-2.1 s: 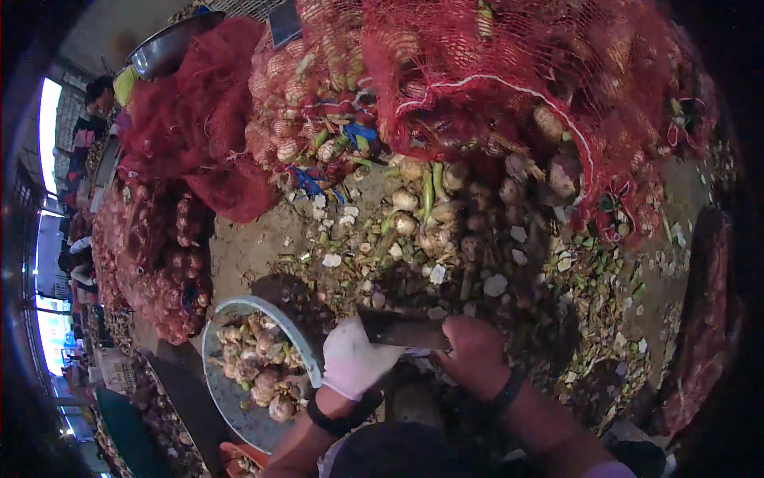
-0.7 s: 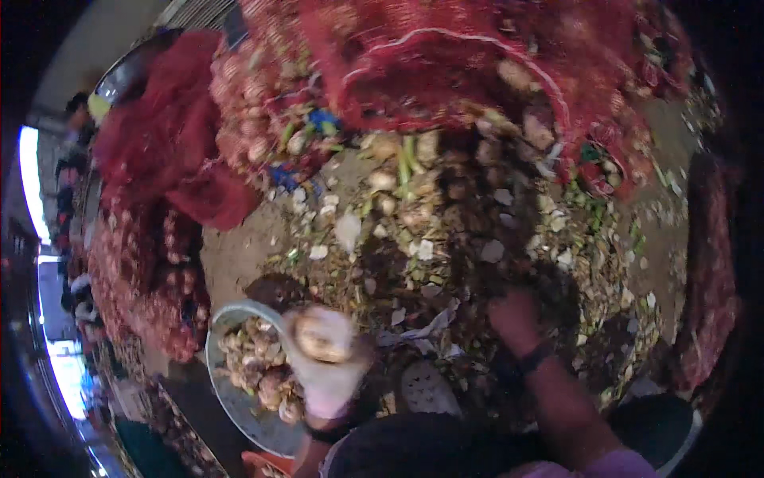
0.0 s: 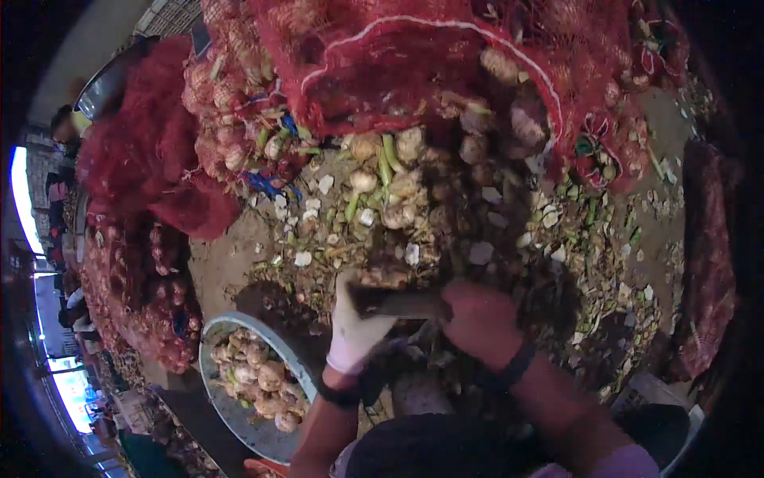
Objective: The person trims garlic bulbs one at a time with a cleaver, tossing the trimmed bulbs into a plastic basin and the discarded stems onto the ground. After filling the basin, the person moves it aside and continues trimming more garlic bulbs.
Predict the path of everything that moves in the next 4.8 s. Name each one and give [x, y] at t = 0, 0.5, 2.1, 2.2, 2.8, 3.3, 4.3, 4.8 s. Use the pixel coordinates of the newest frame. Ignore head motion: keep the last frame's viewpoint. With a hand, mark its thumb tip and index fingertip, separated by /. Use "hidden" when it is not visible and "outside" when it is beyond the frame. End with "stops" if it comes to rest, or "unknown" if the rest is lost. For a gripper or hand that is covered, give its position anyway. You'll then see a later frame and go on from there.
cleaver: [398, 304] [391, 328] [373, 334] [378, 330] [439, 230] [456, 253] [425, 313] [420, 316]
garlic bulb: [372, 282] [376, 307] hidden hidden hidden hidden hidden hidden
garlic bulb: [363, 180] [363, 180] [375, 298] [376, 299] [419, 336] hidden hidden hidden
garlic bulb: hidden hidden hidden hidden hidden hidden [391, 310] [372, 322]
left hand: [395, 305]/[362, 262] [400, 322]/[362, 292] [414, 318]/[355, 271] [413, 317]/[357, 272] [419, 338]/[405, 298] [371, 229]/[358, 208] [419, 330]/[371, 273] [401, 341]/[358, 299]
right hand: [444, 311]/[453, 297] [442, 318]/[443, 315] [436, 327]/[435, 318] [435, 328]/[435, 319] [407, 308]/[406, 293] [462, 294]/[466, 282] [422, 323]/[424, 296] [454, 324]/[452, 317]

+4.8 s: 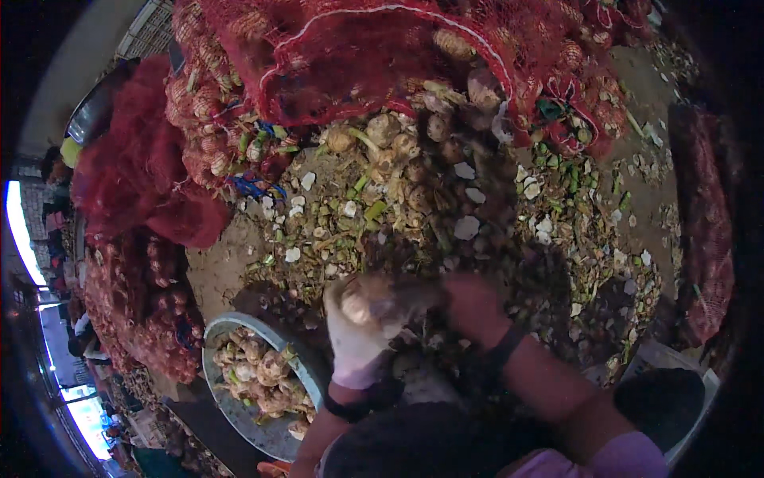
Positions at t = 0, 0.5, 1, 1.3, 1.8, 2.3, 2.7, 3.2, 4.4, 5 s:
cleaver: [415, 295] [480, 243] [375, 302] [383, 313] [425, 220] [466, 224] [435, 266] [405, 236] [511, 222] [384, 240]
garlic bulb: [340, 139] [366, 132] [368, 254] [378, 284] [407, 310] hidden hidden hidden hidden hidden
garlic bulb: hidden hidden hidden hidden hidden [359, 181] [397, 236] [395, 284] hidden hidden
garlic bulb: hidden hidden hidden hidden hidden hidden hidden hidden [411, 230] [268, 358]
left hand: [396, 319]/[351, 279] [372, 145]/[340, 131] [401, 284]/[346, 241] [411, 311]/[359, 270] [425, 319]/[411, 282] [373, 187]/[356, 168] [413, 252]/[406, 246] [416, 294]/[385, 262] [410, 235]/[401, 218] [279, 353]/[273, 343]
right hand: [449, 301]/[447, 294] [480, 282]/[485, 267] [435, 300]/[443, 288] [440, 299]/[436, 292] [410, 277]/[407, 265] [482, 264]/[486, 250] [464, 282]/[467, 258] [406, 290]/[419, 276] [493, 257]/[497, 241] [430, 237]/[430, 230]

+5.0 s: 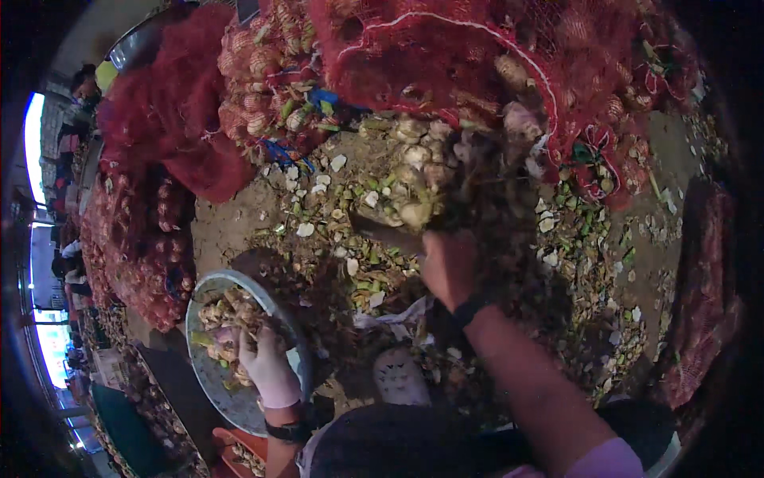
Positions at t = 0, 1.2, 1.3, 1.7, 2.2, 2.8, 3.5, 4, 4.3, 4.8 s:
cleaver: [388, 235] [468, 252] [461, 257] [451, 241] [371, 308] [461, 233] [386, 288] [403, 309] [428, 212] [465, 238]
garlic bulb: hidden [362, 243] [373, 248] [378, 285] [369, 278] hidden hidden hidden hidden hidden
garlic bulb: hidden hidden hidden hidden hidden hidden [374, 261] [365, 294] [394, 302] hidden
left hand: [263, 322]/[260, 312] [371, 255]/[371, 239] [383, 263]/[377, 250] [398, 297]/[389, 256] [401, 300]/[353, 254] [286, 302]/[244, 271] [397, 284]/[370, 246] [392, 300]/[348, 273] [408, 305]/[381, 258] [309, 311]/[288, 277]
right hand: [432, 242]/[433, 236] [462, 279]/[475, 267] [457, 292]/[467, 286] [448, 289]/[449, 283] [427, 310]/[430, 303] [477, 272]/[487, 265] [437, 298]/[441, 288] [444, 308]/[455, 301] [411, 276]/[410, 258] [462, 284]/[465, 278]

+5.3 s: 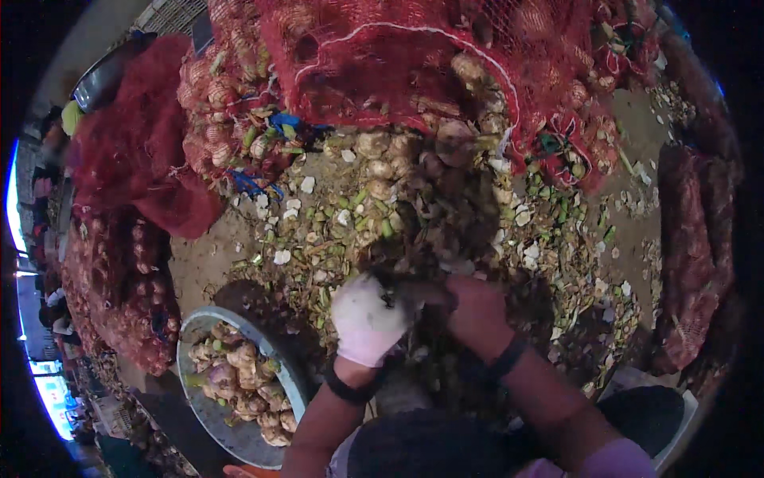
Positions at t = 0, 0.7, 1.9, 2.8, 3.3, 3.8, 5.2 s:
cleaver: [415, 293] [365, 330] [390, 305] [359, 340] [371, 322] [432, 265] [366, 326]
garlic bulb: [382, 287] [358, 301] hidden hidden hidden hidden hidden
garlic bulb: hidden hidden [347, 305] [355, 310] [326, 327] [196, 387] hidden
left hand: [400, 292]/[392, 284] [396, 312]/[346, 276] [363, 309]/[351, 304] [391, 325]/[365, 298] [359, 320]/[320, 300] [221, 374]/[184, 379] [396, 309]/[347, 273]
right hand: [446, 298]/[452, 282] [424, 327]/[425, 318] [413, 333]/[420, 318] [420, 331]/[419, 326] [420, 325]/[421, 318] [457, 285]/[461, 277] [424, 317]/[424, 310]

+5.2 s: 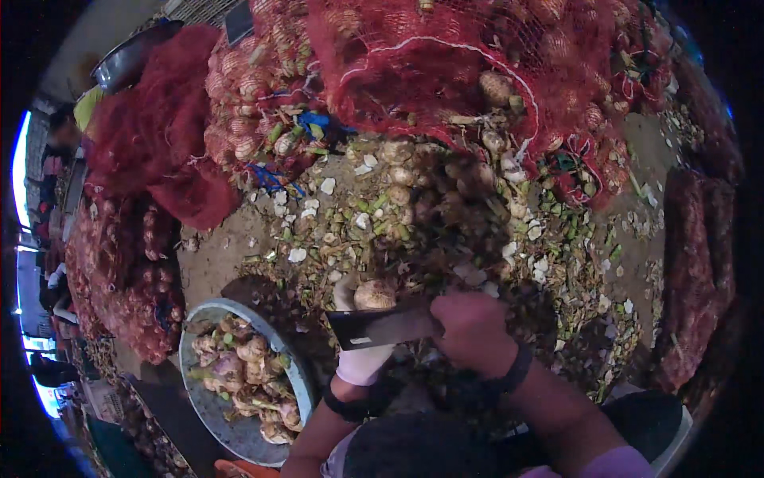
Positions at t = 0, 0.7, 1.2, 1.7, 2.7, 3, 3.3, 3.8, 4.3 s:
cleaver: [380, 326] [358, 335] [456, 278] [434, 291] [371, 323] [354, 343] [467, 269] [481, 264] [393, 307]
garlic bulb: [375, 296] [278, 356] [230, 376] hidden hidden hidden hidden hidden hidden
garlic bulb: hidden hidden hidden hidden [353, 302] [354, 314] [302, 333] hidden hidden
left hand: [410, 312]/[365, 274] [294, 353]/[258, 335] [250, 369]/[202, 355] [413, 227]/[407, 225] [391, 320]/[362, 286] [349, 307]/[349, 299] [326, 327]/[295, 316] [310, 287]/[289, 261] [405, 292]/[394, 284]
right hand: [437, 320]/[438, 314] [414, 329]/[420, 317] [462, 303]/[465, 292] [482, 283]/[486, 263] [407, 322]/[409, 316] [416, 337]/[415, 331] [466, 293]/[472, 285] [476, 286]/[481, 275] [442, 312]/[449, 308]

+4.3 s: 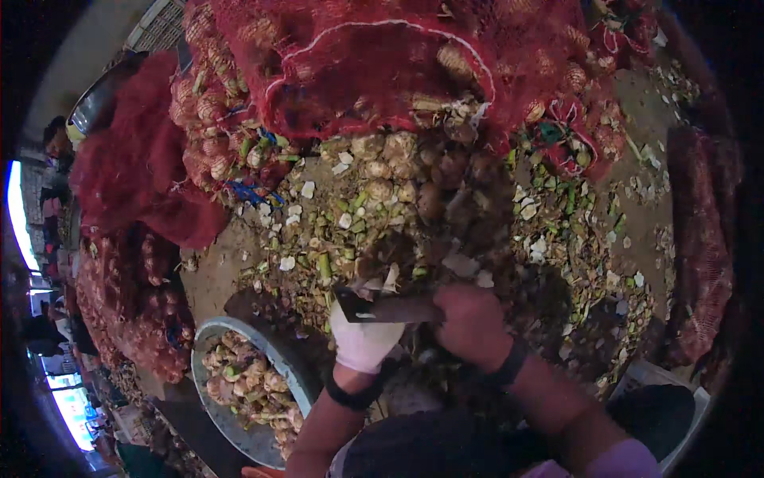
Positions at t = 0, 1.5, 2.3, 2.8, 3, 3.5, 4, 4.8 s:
cleaver: [384, 308] [336, 351] [468, 245] hidden hidden hidden [457, 255] [404, 298]
red mesh sack: [388, 33] [388, 33] [388, 33] [388, 33] [388, 33] [388, 33] [407, 45] [391, 32]
garlic bulb: [376, 284] [319, 330] hidden hidden hidden hidden hidden hidden
garlic bulb: hidden hidden [380, 186] [249, 374] [218, 468] hidden hidden hidden
left hand: [393, 293]/[381, 287] [344, 332]/[305, 316] [388, 205]/[375, 178] [232, 376]/[237, 354] [206, 471]/[206, 455] [299, 177]/[288, 168] [351, 152]/[344, 146] [398, 338]/[352, 279]
right hand: [435, 310]/[443, 304] [393, 340]/[393, 330] [464, 274]/[473, 258] [466, 278]/[466, 263] [477, 264]/[477, 250] [470, 279]/[467, 267] [450, 275]/[459, 269] [380, 316]/[382, 281]

